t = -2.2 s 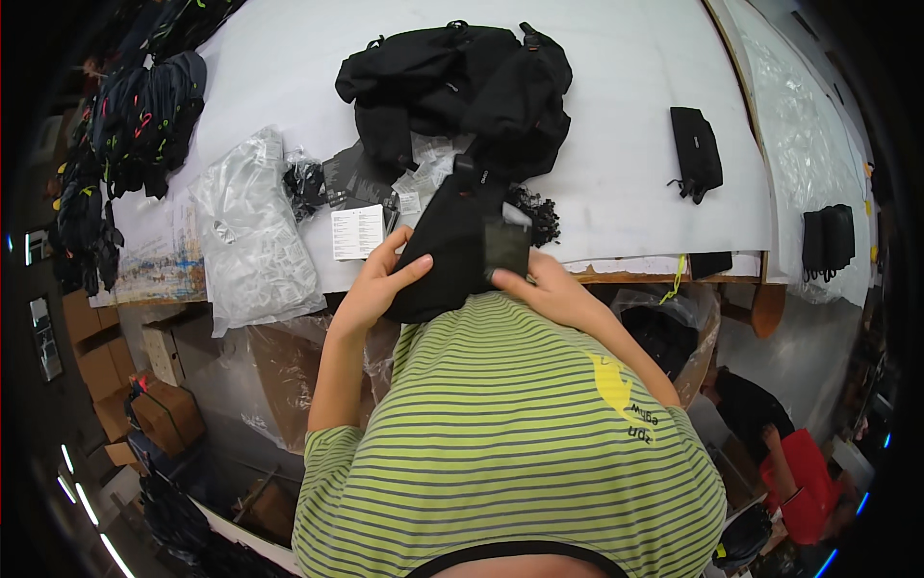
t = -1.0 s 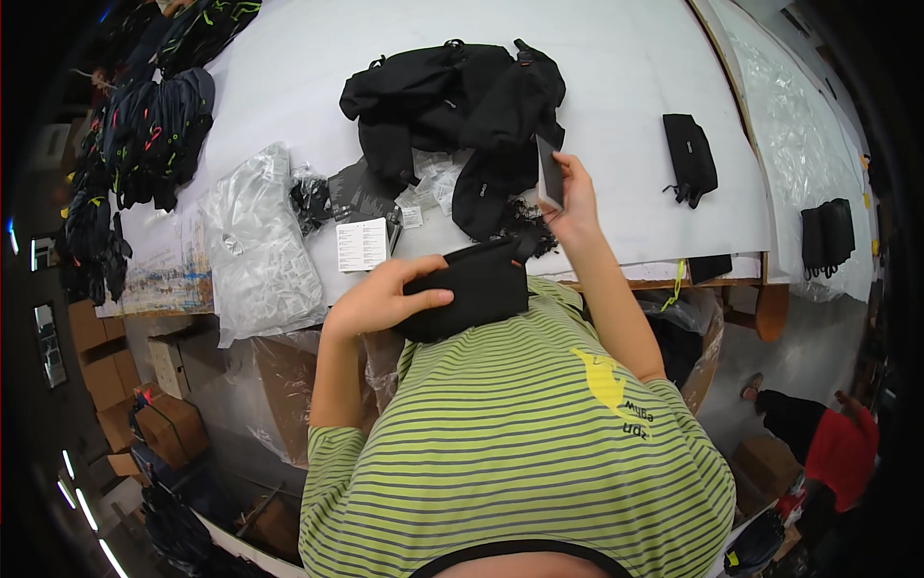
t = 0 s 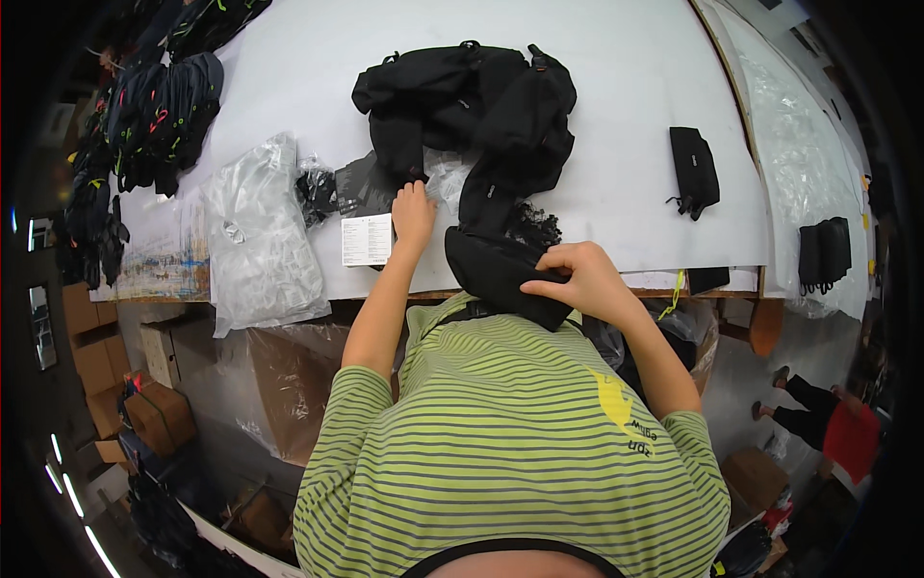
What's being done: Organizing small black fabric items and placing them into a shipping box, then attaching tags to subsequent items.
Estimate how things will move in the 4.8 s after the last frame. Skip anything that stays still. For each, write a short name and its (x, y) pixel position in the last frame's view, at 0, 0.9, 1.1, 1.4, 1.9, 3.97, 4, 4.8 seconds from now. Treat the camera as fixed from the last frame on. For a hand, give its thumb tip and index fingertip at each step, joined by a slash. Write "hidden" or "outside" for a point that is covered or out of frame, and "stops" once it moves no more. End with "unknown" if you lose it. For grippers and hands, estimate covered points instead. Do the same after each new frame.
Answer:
black zip pouch: (505, 275) (457, 181) (466, 189) (505, 236) (444, 191) (682, 167) stops
left hand: (432, 198)/(420, 193) (454, 188)/(441, 165) (453, 189)/(445, 166) (506, 227)/(507, 207) (424, 177)/(432, 163) (356, 239)/(327, 231) stops
right hand: (529, 293)/(547, 279) (513, 199)/(518, 199) (544, 184)/(526, 189) (551, 151)/(549, 138) (505, 255)/(511, 248) (553, 255)/(562, 245) (552, 258)/(562, 248) (633, 250)/(639, 240)

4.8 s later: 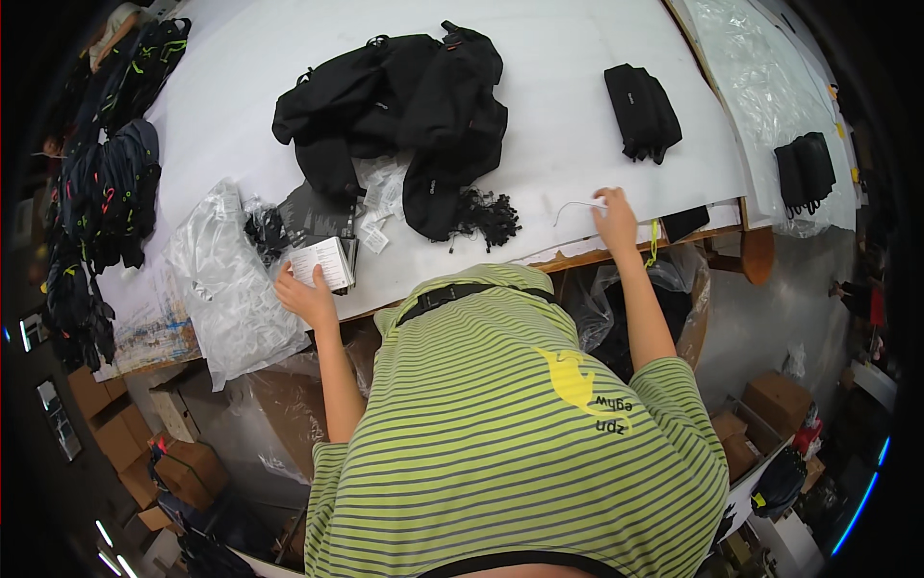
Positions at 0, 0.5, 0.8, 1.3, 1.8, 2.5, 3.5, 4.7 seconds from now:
black zip pouch: (437, 105) (437, 105) (437, 105) (437, 105) (437, 105) (450, 105) (396, 199) (396, 199)
black and white hang tag: (318, 266) (337, 246) (404, 252) (414, 262) (464, 264) (538, 161) (502, 200) (453, 222)
thin black tag string: (577, 208) (584, 214) (487, 240) (456, 233) (474, 231) (521, 155) hidden (441, 231)
left hand: (314, 265)/(290, 267) (330, 241)/(315, 243) (427, 247)/(399, 225) (431, 251)/(426, 239) (464, 233)/(466, 233) (468, 171)/(474, 154) (458, 218)/(447, 229) (428, 244)/(426, 238)
right hand: (599, 209)/(603, 197) (557, 226)/(559, 220) (487, 241)/(492, 237) (452, 239)/(458, 231) (478, 239)/(483, 232) (522, 163)/(522, 166) (495, 204)/(498, 203) (456, 218)/(458, 216)

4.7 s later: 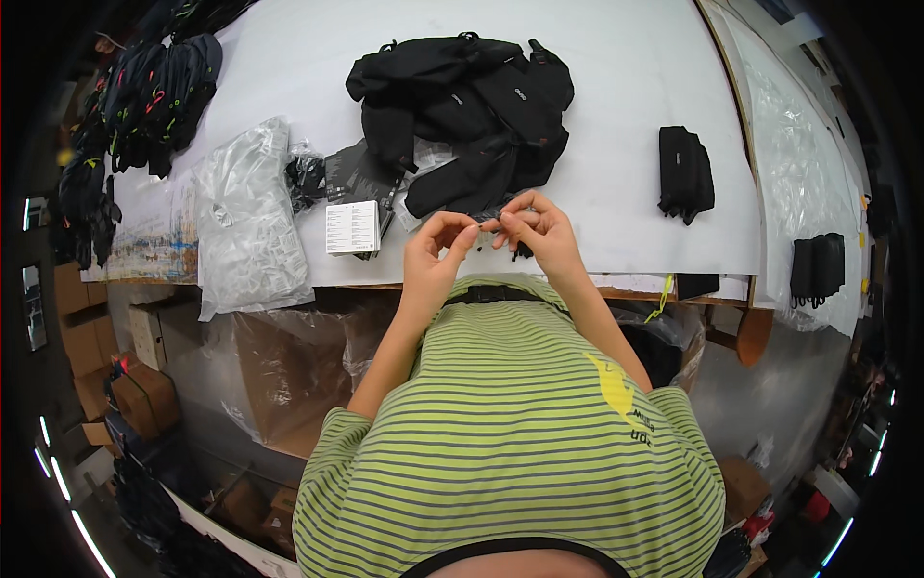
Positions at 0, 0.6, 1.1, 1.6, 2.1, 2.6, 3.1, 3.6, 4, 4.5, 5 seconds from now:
black zip pouch: (494, 188) (488, 188) (505, 164) (557, 273) (546, 259) (560, 275) (518, 297) (483, 304) (458, 263) (473, 292) (478, 261)
black and white hang tag: (508, 214) (519, 205) (555, 173) (582, 213) (608, 196) (596, 189) (598, 195) (600, 200) (601, 203) (591, 161) (553, 145)
thin black tag string: (488, 223) (487, 232) (503, 204) (602, 154) (659, 158) (668, 178) (623, 177) (591, 178) (572, 179) (573, 207) (572, 207)
left hand: (473, 230)/(471, 225) (482, 239)/(479, 237) (496, 217)/(503, 210) (538, 251)/(560, 226) (517, 262)/(523, 246) (532, 284)/(531, 270) (484, 299)/(480, 284) (450, 326)/(455, 315) (431, 270)/(431, 258) (464, 320)/(459, 307) (458, 274)/(451, 255)
right hand: (506, 214)/(507, 214) (496, 229)/(500, 231) (510, 222)/(509, 207) (631, 144)/(627, 111) (696, 160)/(697, 131) (699, 171)/(702, 152) (551, 282)/(509, 238) (498, 267)/(490, 246) (595, 203)/(592, 194) (604, 156)/(586, 168) (553, 145)/(555, 165)

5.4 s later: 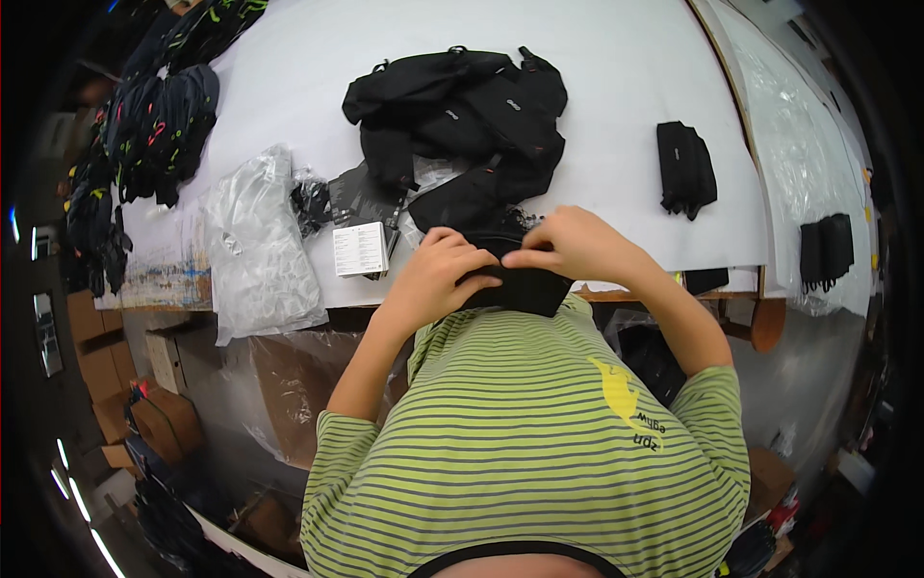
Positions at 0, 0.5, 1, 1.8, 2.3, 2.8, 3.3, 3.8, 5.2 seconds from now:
black zip pouch: (513, 275) (497, 268) (495, 243) (488, 214) (484, 214) (490, 197) (507, 223) (612, 160) (667, 160)
black and white hang tag: (358, 249) (358, 249) (358, 249) (358, 249) (358, 249) (358, 249) (358, 249) (358, 249) (345, 232)
left hand: (492, 279)/(487, 266) (418, 244)/(409, 228) (429, 215)/(421, 208) (482, 200)/(487, 184) (475, 188)/(488, 183) (449, 189)/(465, 181) (442, 219)/(435, 185) (362, 214)/(337, 203) (337, 229)/(329, 227)
right hand: (521, 277)/(534, 259) (538, 291)/(549, 273) (542, 270)/(549, 259) (562, 182)/(528, 184) (531, 212)/(537, 205) (522, 267)/(493, 228) (576, 235)/(565, 191) (646, 184)/(644, 171) (604, 226)/(606, 225)

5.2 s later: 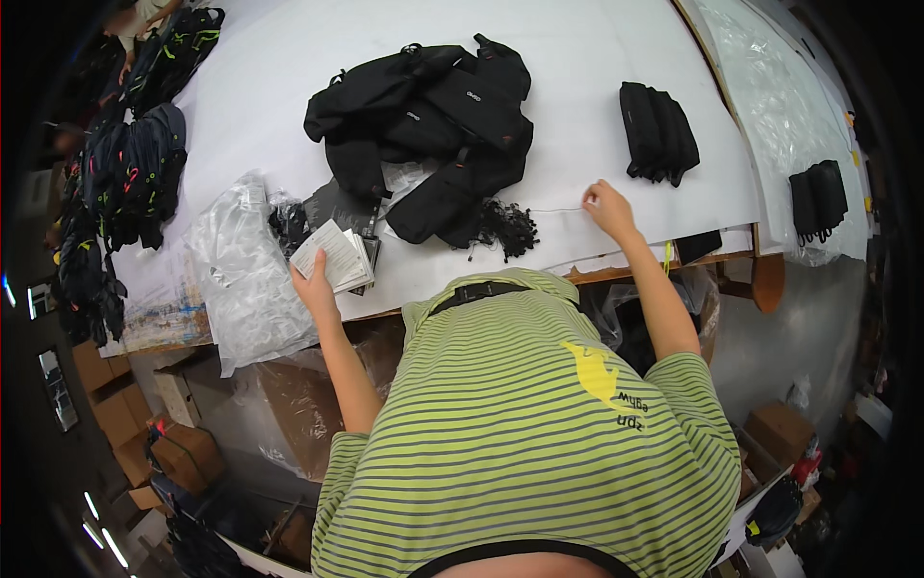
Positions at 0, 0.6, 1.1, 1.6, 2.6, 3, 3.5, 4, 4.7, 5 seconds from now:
black zip pouch: (476, 107) (476, 107) (476, 107) (476, 107) (476, 107) (476, 107) (471, 142) (462, 170) (466, 163) (468, 162)
black and white hang tag: (323, 253) (359, 232) (450, 238) (448, 247) (518, 230) (551, 190) (520, 212) (484, 238) (497, 240) (504, 242)
thin black tag string: (575, 207) (619, 208) (506, 213) (476, 225) (505, 208) (551, 178) (514, 198) (472, 221) (495, 219) (493, 217)
left hand: (318, 249)/(310, 248) (381, 221)/(349, 220) (464, 237)/(457, 223) (463, 240)/(449, 227) (491, 182)/(489, 181) (515, 162)/(508, 167) (482, 206)/(487, 194) (439, 212)/(437, 214) (491, 221)/(486, 225) (493, 225)/(487, 226)
right hand: (585, 204)/(587, 203) (586, 183)/(596, 180) (506, 216)/(508, 216) (483, 231)/(486, 223) (512, 213)/(512, 221) (552, 186)/(549, 189) (500, 209)/(499, 205) (499, 222)/(499, 215) (499, 204)/(507, 219) (497, 209)/(507, 222)

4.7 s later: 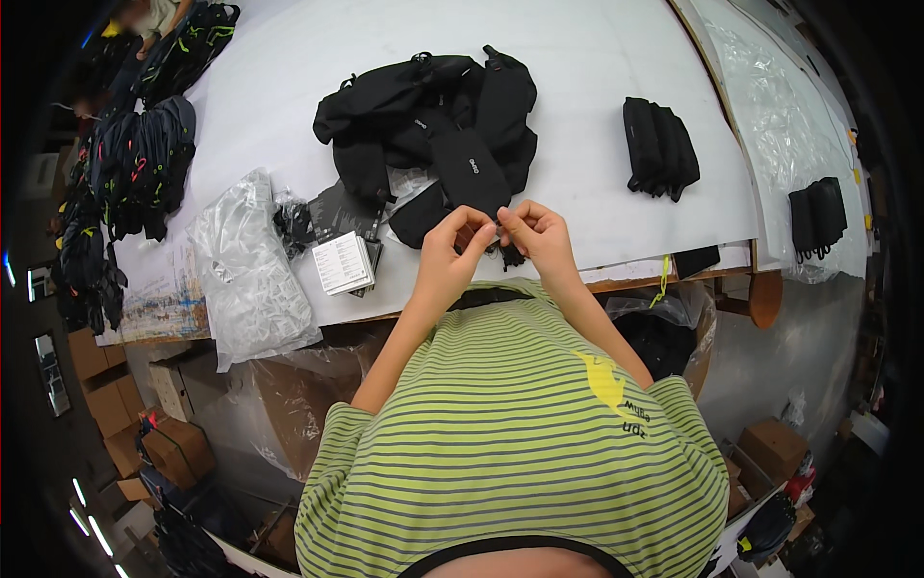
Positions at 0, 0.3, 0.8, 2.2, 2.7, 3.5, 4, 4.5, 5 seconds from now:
black zip pouch: (471, 171) (472, 170) (471, 173) (495, 211) (483, 240) (481, 278) (480, 255) (469, 275) (473, 288)
black and white hang tag: (498, 248) (504, 249) (514, 251) (517, 263) hidden hidden hidden hidden hidden
left hand: (492, 228)/(487, 232) (494, 232)/(488, 233) (493, 243)/(490, 238) (469, 243)/(468, 224) (461, 267)/(472, 255) (483, 313)/(496, 289) (457, 278)/(469, 269) (460, 294)/(465, 282) (463, 306)/(471, 299)
right hand: (501, 212)/(509, 228) (499, 217)/(509, 230) (505, 205)/(510, 214) (533, 204)/(515, 203) (525, 222)/(504, 229) (528, 265)/(514, 259) (530, 262)/(517, 247) (503, 285)/(501, 276) (510, 301)/(504, 295)

